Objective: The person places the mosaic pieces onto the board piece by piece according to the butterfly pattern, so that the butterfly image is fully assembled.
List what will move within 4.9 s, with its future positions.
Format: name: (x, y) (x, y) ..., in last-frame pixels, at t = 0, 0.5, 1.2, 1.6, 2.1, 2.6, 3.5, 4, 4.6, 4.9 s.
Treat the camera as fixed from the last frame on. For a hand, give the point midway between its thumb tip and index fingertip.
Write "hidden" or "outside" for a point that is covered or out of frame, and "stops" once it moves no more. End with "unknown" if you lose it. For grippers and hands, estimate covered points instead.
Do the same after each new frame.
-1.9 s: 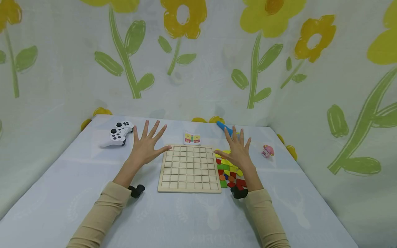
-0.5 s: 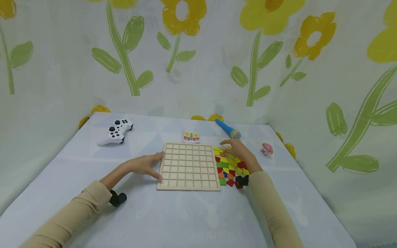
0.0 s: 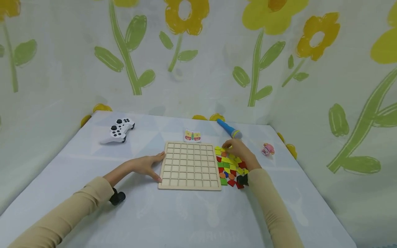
yellow mosaic tile: (224, 150) (217, 147) (181, 153) (172, 152) stops
yellow mosaic tile: (218, 152) (218, 152) (218, 152) (218, 152) (218, 152) (218, 152) (218, 152) (219, 152) (215, 148) (205, 148)
right hand: (222, 150) (215, 148) (180, 154) (171, 151) (170, 151) (178, 150) (215, 153) (216, 153) (213, 149) (203, 148)

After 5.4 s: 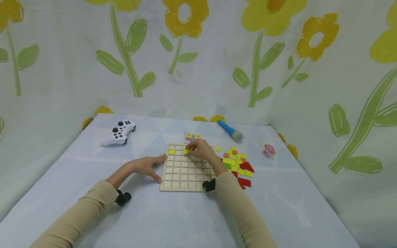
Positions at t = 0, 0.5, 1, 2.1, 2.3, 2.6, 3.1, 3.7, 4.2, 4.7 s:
yellow mosaic tile: (186, 152) (177, 152) stops
yellow mosaic tile: (218, 149) (218, 149) (218, 149) (219, 149) (219, 149) (219, 149) (219, 149) (217, 147) (199, 148) (185, 152)
right hand: (185, 152) (176, 153) (178, 152) (215, 150) (216, 150) (216, 150) (218, 152) (214, 147) (196, 149) (183, 153)

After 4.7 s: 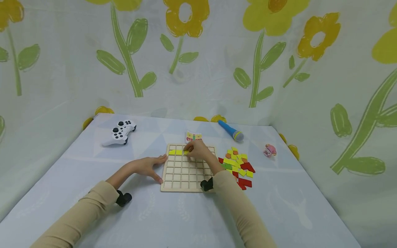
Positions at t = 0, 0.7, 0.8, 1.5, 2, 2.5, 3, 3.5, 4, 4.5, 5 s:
orange round mosaic tile: (228, 156) (228, 156) (228, 156) hidden hidden (229, 156) (229, 156) (220, 154) (201, 155) (194, 153) (193, 153)
right hand: (184, 153) (182, 152) (183, 151) (204, 153) (221, 155) (226, 156) (227, 156) (218, 152) (199, 153) (193, 151) (191, 152)

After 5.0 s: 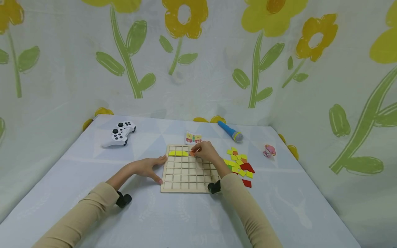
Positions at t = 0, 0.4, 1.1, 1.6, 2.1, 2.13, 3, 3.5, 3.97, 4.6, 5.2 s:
yellow mosaic tile: hidden hidden hidden (229, 172) (229, 172) (229, 172) (225, 164) (206, 155) (200, 155) stops
right hand: (191, 153) (197, 153) (219, 156) (228, 164) (228, 174) (228, 174) (225, 165) (207, 154) (200, 152) stops

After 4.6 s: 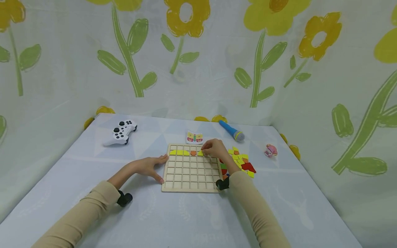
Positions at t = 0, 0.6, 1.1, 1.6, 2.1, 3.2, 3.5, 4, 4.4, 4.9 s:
yellow mosaic tile: (227, 161) (227, 161) (227, 161) (227, 161) (227, 161) (223, 155) (214, 154) (206, 153) stops
right hand: (201, 151) (201, 152) (201, 152) (212, 150) (226, 159) (223, 153) (213, 152) (206, 151) (206, 153) (213, 152)

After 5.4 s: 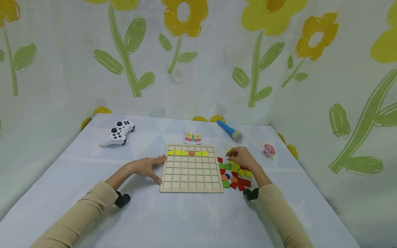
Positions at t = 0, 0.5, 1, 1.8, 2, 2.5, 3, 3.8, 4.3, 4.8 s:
yellow mosaic tile: hidden (238, 165) (236, 163) (217, 156) (215, 155) (211, 154) stops
yellow mosaic tile: hidden (232, 161) (232, 161) hidden hidden hidden hidden (232, 161) (231, 161) (222, 155)
right hand: (226, 158) (235, 165) (235, 165) (217, 154) (213, 152) (210, 152) (211, 152) (229, 161) (230, 162) (221, 154)

